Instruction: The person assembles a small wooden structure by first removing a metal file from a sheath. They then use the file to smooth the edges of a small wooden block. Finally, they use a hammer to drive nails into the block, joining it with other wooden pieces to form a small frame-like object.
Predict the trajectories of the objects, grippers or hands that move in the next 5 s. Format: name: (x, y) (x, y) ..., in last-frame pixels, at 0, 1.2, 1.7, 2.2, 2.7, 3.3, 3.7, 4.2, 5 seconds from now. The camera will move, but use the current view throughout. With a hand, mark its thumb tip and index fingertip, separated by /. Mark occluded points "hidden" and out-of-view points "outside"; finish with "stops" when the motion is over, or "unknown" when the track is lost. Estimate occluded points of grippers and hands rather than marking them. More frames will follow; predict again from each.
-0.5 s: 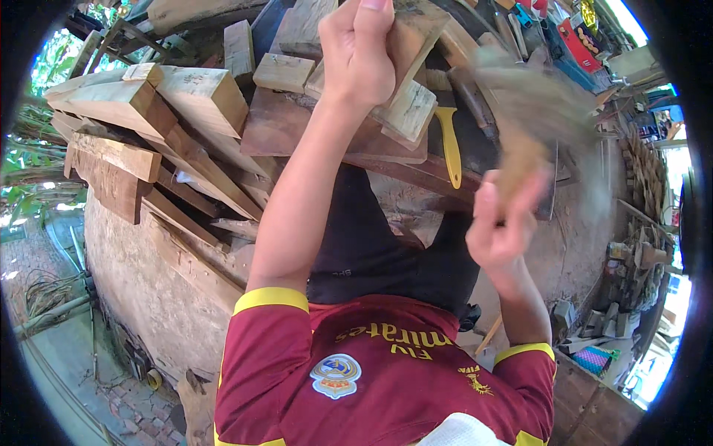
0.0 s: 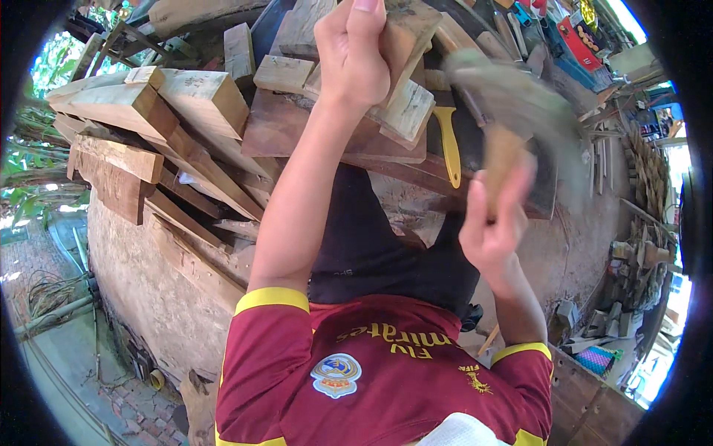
claw hammer with wooden handle: (505, 145) (475, 257) (472, 235) (463, 237) (515, 229) (516, 221) (495, 218) (590, 263) (485, 260)
nailed wooden block assembly marked H8: (399, 61) (348, 96) (366, 83) (344, 79) (425, 163) (434, 160) (370, 208) (353, 196) (366, 200)
left hand: outside/(400, 8) (163, 72)/(257, 34) (184, 102)/(256, 46) (187, 101)/(249, 53) (194, 250)/(325, 135) (349, 261)/(379, 139) (385, 257)/(387, 213) (369, 186)/(363, 152) (385, 171)/(375, 145)
right hand: (473, 187)/(505, 147) (452, 270)/(457, 273) (440, 259)/(445, 245) (420, 257)/(427, 249) (428, 231)/(472, 218) (443, 212)/(480, 215) (425, 228)/(455, 212) (557, 261)/(554, 241) (452, 266)/(459, 239)

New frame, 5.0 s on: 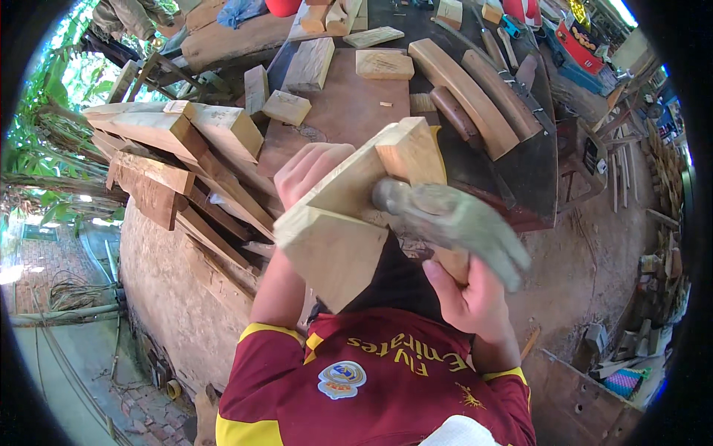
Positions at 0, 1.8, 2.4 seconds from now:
claw hammer with wooden handle: (455, 254) (529, 212) (527, 192)
nailed wooden block assembly marked H8: (351, 206) (340, 153) (383, 184)
left hand: (367, 182)/(355, 159) (371, 149)/(362, 104) (394, 174)/(402, 143)
right hand: (432, 266)/(435, 239) (510, 217)/(521, 224) (458, 236)/(508, 181)

